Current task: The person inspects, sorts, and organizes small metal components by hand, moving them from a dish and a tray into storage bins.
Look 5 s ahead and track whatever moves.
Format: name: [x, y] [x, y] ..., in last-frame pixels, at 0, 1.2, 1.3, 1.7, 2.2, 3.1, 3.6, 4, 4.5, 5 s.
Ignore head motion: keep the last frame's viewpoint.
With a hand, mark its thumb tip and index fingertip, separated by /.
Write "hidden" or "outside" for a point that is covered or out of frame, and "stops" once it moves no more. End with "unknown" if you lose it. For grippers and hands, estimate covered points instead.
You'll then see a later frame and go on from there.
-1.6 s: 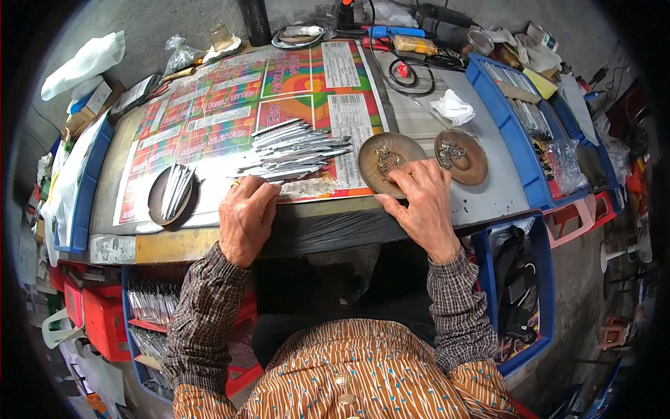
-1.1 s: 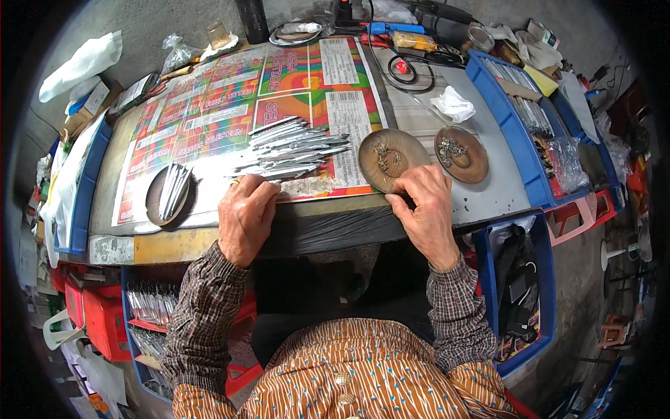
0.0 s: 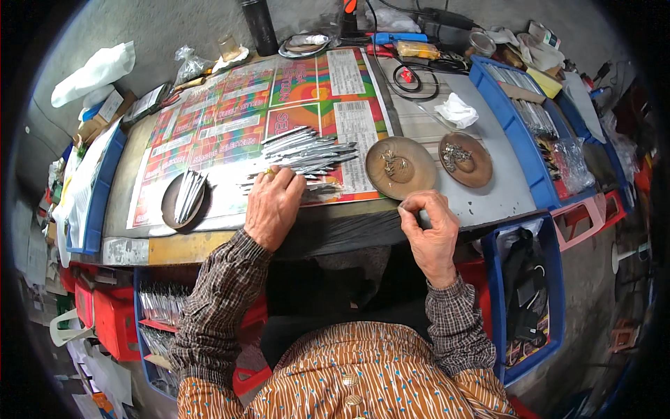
slim silver metal rod: hidden [353, 250] [353, 250] [355, 250] [359, 251] [380, 237] [361, 224] [360, 225] [353, 234] [364, 246]
tiny metal spring: [400, 208] [362, 241] [362, 242] [363, 242] [370, 238] hidden hidden hidden hidden hidden
small dark metal clip: hidden hidden hidden hidden hidden hidden hidden hidden [450, 186] [369, 243]
left hand: [297, 191]/[298, 185] [347, 269]/[351, 258] [347, 270]/[351, 259] [342, 269]/[345, 252] [347, 272]/[352, 256] [364, 249]/[375, 235] [343, 240]/[357, 226] [339, 244]/[357, 224] [344, 241]/[352, 232] [354, 256]/[358, 246]
right hand: [403, 210]/[411, 207] [369, 246]/[371, 236] [367, 246]/[373, 235] [368, 246]/[375, 236] [369, 246]/[378, 232] [378, 242]/[378, 233] [451, 186]/[456, 171] [448, 183]/[456, 166] [449, 188]/[454, 185] [377, 251]/[379, 244]

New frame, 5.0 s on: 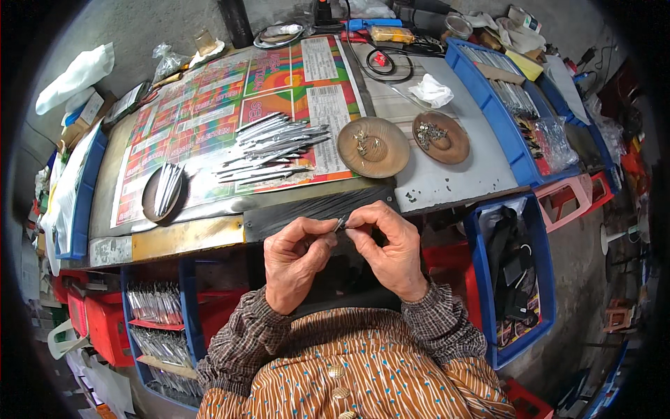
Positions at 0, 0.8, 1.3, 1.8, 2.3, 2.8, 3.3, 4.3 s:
slim silver metal rod: [338, 226] [339, 231] [340, 232] [336, 227] [334, 226] [339, 229] [333, 229] [285, 222]
left hand: [329, 237]/[333, 226] [332, 241]/[338, 230] [325, 241]/[330, 233] [320, 239]/[328, 229] [322, 241]/[329, 226] [327, 242]/[334, 229] [325, 244]/[332, 232] [270, 233]/[277, 225]
right hand: [352, 231]/[353, 223] [342, 236]/[350, 225] [349, 233]/[363, 219] [343, 230]/[354, 216] [338, 231]/[346, 221] [332, 239]/[345, 194] [349, 218]/[367, 193] [365, 203]/[373, 209]

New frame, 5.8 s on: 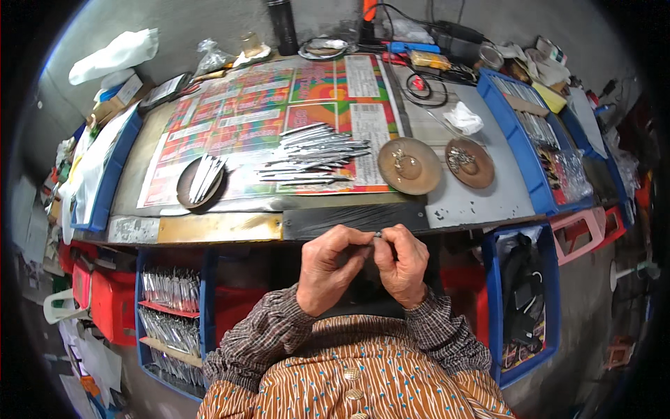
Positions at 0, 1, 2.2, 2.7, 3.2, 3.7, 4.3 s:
slim silver metal rod: [375, 236] [208, 166] hidden hidden hidden hidden hidden
tiny metal spring: hidden hidden hidden hidden hidden [402, 196] [380, 230]
left hand: [363, 252]/[368, 238] [208, 173]/[209, 168] [272, 197]/[276, 189] [304, 191]/[307, 184] [336, 182]/[339, 177] [331, 176]/[334, 171] [356, 233]/[356, 224]
right hand: [375, 237]/[383, 239] [389, 224]/[398, 226] [396, 196]/[403, 178] [397, 195]/[401, 184] [401, 197]/[407, 191] [407, 200]/[412, 193] [386, 233]/[389, 226]

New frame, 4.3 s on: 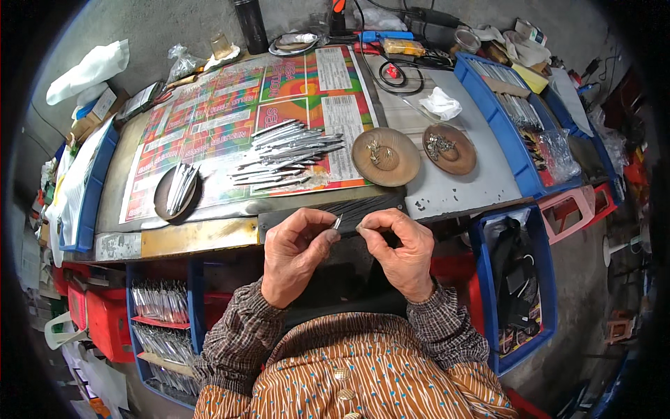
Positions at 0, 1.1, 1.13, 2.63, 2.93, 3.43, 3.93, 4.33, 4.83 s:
slim silver metal rod: [337, 223] [352, 237] [351, 237] [353, 238] [363, 227] [350, 218] [349, 221] [347, 229] [356, 234]
small dark metal clip: hidden hidden hidden hidden hidden hidden hidden [436, 173] [359, 232]
left hand: [334, 233]/[333, 223] [348, 245]/[352, 232] [348, 245]/[352, 233] [351, 246]/[357, 226] [349, 240]/[357, 226] [335, 232]/[345, 220] [334, 233]/[342, 223] [336, 237]/[343, 228] [347, 245]/[353, 234]
right hand: [365, 230]/[368, 223] [361, 237]/[366, 231] [361, 237]/[366, 231] [362, 235]/[359, 225] [367, 232]/[366, 223] [434, 171]/[438, 160] [433, 172]/[438, 159] [436, 175]/[440, 171] [362, 242]/[365, 234]

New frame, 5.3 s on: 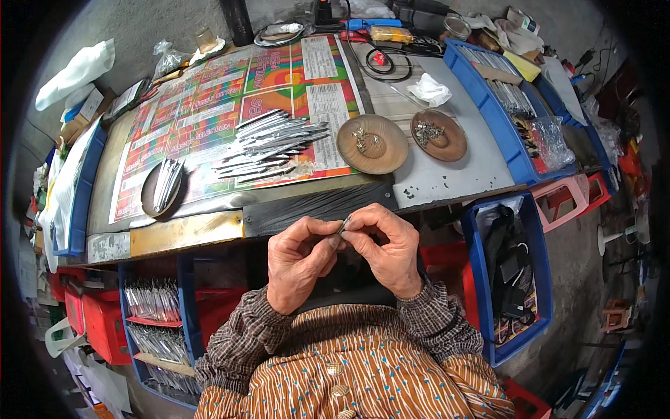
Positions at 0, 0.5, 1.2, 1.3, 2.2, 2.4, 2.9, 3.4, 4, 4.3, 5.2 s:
slim silver metal rod: [342, 227] [343, 226] [337, 223] [337, 223] [339, 221] [336, 224] [337, 222] [338, 220] [288, 220] [320, 210] [340, 224]
left hand: [334, 238]/[340, 227] [333, 237]/[338, 229] [327, 237]/[333, 225] [327, 234]/[334, 223] [330, 237]/[335, 226] [328, 237]/[333, 226] [324, 240]/[330, 229] [327, 236]/[332, 227] [272, 232]/[282, 222] [306, 228]/[316, 211] [327, 239]/[330, 227]
right hand: [345, 234]/[349, 225] [346, 230]/[359, 215] [340, 229]/[348, 220] [340, 228]/[348, 219] [336, 227]/[345, 217] [344, 222]/[357, 195] [331, 227]/[347, 193] [329, 225]/[342, 223] [359, 201]/[370, 205] [356, 202]/[367, 204] [336, 229]/[345, 225]

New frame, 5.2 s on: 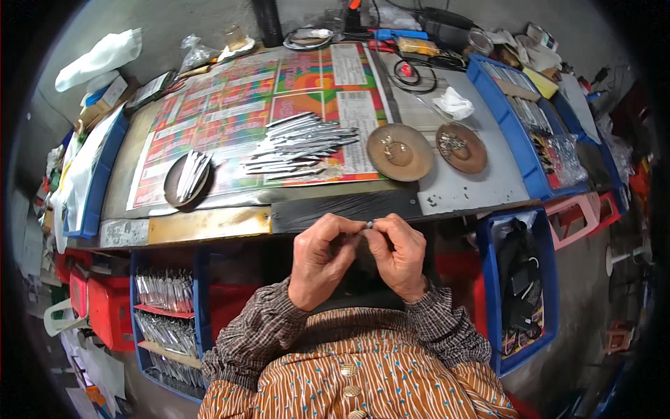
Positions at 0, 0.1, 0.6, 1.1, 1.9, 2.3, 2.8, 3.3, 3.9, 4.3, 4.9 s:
slim silver metal rod: [366, 226] [370, 226] [291, 210] [191, 168] hidden hidden hidden hidden hidden hidden hidden
slim silver metal rod: hidden hidden hidden hidden [296, 175] [296, 175] [296, 175] [296, 175] [304, 174] [311, 173] [345, 223]
tiny metal spring: hidden hidden hidden hidden hidden hidden hidden hidden hidden [395, 195] [357, 222]
left hand: [352, 240]/[357, 228] [355, 242]/[361, 230] [284, 219]/[289, 211] [188, 178]/[189, 172] [185, 173]/[188, 164] [237, 187]/[238, 180] [266, 191]/[268, 181] [274, 186]/[278, 177] [301, 179]/[304, 175] [301, 182]/[304, 176] [335, 230]/[340, 221]
right hand: [363, 231]/[372, 228] [367, 229]/[375, 231] [358, 227]/[369, 229] [369, 218]/[379, 218] [393, 179]/[402, 157] [386, 184]/[400, 157] [392, 185]/[406, 160] [397, 188]/[405, 173] [401, 186]/[406, 180] [398, 198]/[405, 192] [367, 230]/[365, 220]

